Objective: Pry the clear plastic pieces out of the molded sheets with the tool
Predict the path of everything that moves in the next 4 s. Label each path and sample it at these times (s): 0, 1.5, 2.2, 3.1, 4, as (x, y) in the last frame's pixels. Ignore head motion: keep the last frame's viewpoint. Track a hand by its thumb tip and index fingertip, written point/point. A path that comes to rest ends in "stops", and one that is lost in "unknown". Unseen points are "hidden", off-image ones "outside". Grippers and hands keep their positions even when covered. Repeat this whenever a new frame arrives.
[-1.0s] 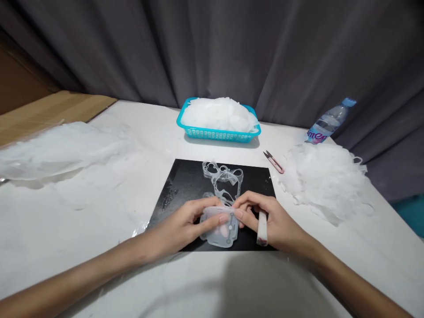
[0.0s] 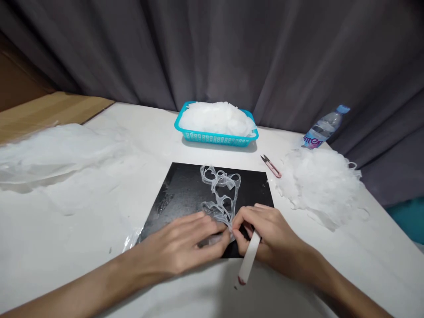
flat white prying tool: (248, 258) (250, 245) (249, 254) (248, 220) (352, 168)
clear square plastic piece: (215, 238) (211, 234) (213, 237) (215, 220) (212, 226)
left hand: (214, 245)/(233, 247) (227, 227)/(217, 226) (225, 228)/(223, 230) (216, 212)/(215, 211) (215, 207)/(210, 199)
right hand: (237, 232)/(238, 237) (230, 226)/(229, 229) (235, 229)/(233, 233) (237, 207)/(238, 188) (352, 153)/(356, 144)

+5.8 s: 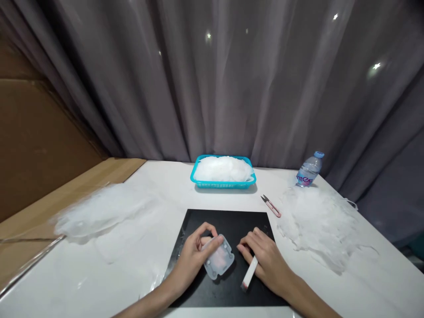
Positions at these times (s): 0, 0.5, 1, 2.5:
flat white prying tool: (250, 273) (248, 267) (241, 264) hidden
clear square plastic piece: (218, 257) (207, 159) hidden hidden
left hand: (225, 238)/(216, 241) (204, 150)/(203, 151) (171, 191)/(168, 191) (191, 239)/(193, 228)
right hand: (241, 245)/(241, 252) (241, 242)/(242, 251) (243, 241)/(243, 249) (231, 232)/(228, 227)

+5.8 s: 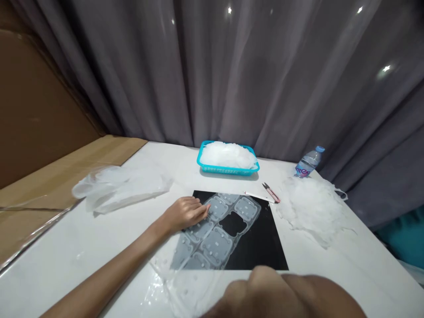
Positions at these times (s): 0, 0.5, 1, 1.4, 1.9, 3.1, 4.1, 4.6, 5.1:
flat white prying tool: (255, 196) (255, 196) (255, 196) (255, 196) (276, 186) (272, 221) (272, 231) (273, 233) (272, 244)
clear molded plastic sheet: (209, 240) (209, 242) (229, 242) (227, 244) (225, 254) (227, 258) stops
clear square plastic piece: (216, 208) (220, 206) (226, 204) (223, 204) hidden (234, 202) stops
left hand: (207, 206)/(201, 214) (223, 244)/(232, 210) (233, 243)/(234, 214) (239, 256)/(237, 223) (241, 217)/(246, 209) (240, 230)/(246, 219) (240, 231)/(248, 219) (240, 231)/(247, 219) (236, 215)/(240, 219)

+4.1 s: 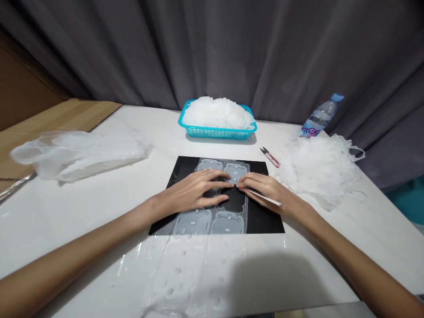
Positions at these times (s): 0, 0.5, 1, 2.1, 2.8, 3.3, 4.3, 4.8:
flat white prying tool: (262, 197) (263, 199) (262, 211) (280, 175) (287, 198) (244, 191) (261, 197) (259, 197)
clear square plastic piece: (235, 172) (235, 172) (235, 169) (242, 163) (231, 195) (234, 204) (230, 189) (224, 181)
left hand: (226, 199)/(236, 186) (225, 199)/(235, 186) (220, 182)/(227, 186) (228, 178)/(223, 191) (235, 188)/(229, 194) (235, 194)/(233, 201) (233, 182)/(230, 186) (229, 180)/(228, 180)
right hand: (245, 191)/(238, 192) (243, 191)/(235, 191) (238, 187)/(230, 179) (259, 159)/(252, 160) (267, 168)/(250, 175) (231, 185)/(237, 190) (240, 193)/(243, 195) (235, 191)/(234, 187)

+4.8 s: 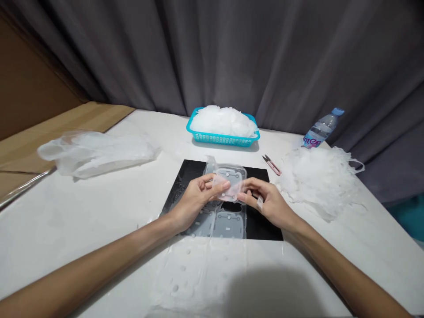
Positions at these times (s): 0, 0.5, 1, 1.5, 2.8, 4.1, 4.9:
flat white prying tool: (260, 202) (262, 207) (246, 203) (259, 202) (261, 199) (237, 188) (233, 191)
clear molded plastic sheet: (212, 230) (213, 231) (212, 230) (213, 231) (212, 234) (214, 219) (214, 219)
clear square plastic piece: (227, 185) (227, 185) (224, 184) (223, 187) (231, 197) hidden hidden
left hand: (232, 184)/(230, 185) (236, 191)/(233, 186) (239, 190)/(235, 191) (237, 190)/(231, 192) (241, 200)/(233, 200) (209, 193)/(219, 176) (209, 195)/(218, 177)
right hand: (237, 196)/(236, 192) (239, 197)/(238, 190) (240, 189)/(237, 188) (236, 195)/(238, 194) (240, 188)/(241, 189) (216, 187)/(216, 186) (213, 188)/(210, 188)

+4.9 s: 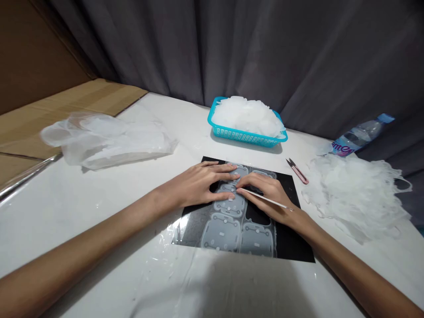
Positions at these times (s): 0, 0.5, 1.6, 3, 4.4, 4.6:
flat white prying tool: (264, 198) (269, 210) (268, 204) (270, 200) (276, 200) (277, 195)
clear square plastic piece: (237, 173) (237, 173) (236, 171) (231, 185) (237, 188) (238, 187)
left hand: (234, 198)/(242, 178) (233, 198)/(242, 178) (234, 196)/(232, 160) (247, 184)/(242, 186) (251, 189)/(243, 190) (248, 180)/(244, 187)
right hand: (240, 191)/(236, 191) (248, 196)/(240, 197) (247, 175)/(239, 171) (250, 184)/(246, 184) (258, 188)/(253, 187) (256, 185)/(250, 183)

